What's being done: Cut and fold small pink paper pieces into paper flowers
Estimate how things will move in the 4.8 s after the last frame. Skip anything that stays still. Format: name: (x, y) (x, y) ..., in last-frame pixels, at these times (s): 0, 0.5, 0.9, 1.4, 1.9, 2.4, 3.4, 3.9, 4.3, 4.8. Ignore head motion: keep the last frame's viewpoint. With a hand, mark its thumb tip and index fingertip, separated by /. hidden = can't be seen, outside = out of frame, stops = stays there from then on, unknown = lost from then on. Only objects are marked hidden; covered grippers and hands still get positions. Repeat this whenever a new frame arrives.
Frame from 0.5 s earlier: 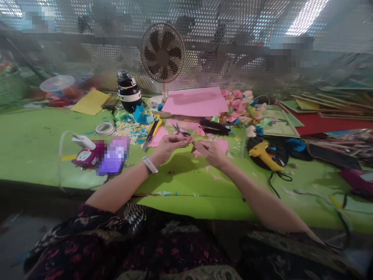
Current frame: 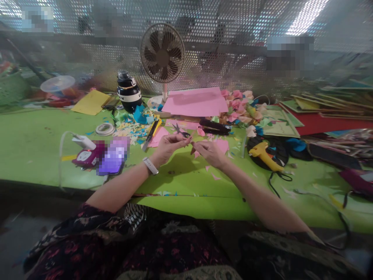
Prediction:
small pink paper strip: (191, 139) (188, 136) (188, 132) (190, 134) (189, 135) (187, 133) (190, 137) (191, 141) (191, 140) (192, 143)
right hand: (192, 143)/(192, 155) (191, 143)/(190, 147) (191, 144)/(189, 150) (191, 145)/(190, 152) (192, 143)/(189, 146) stops

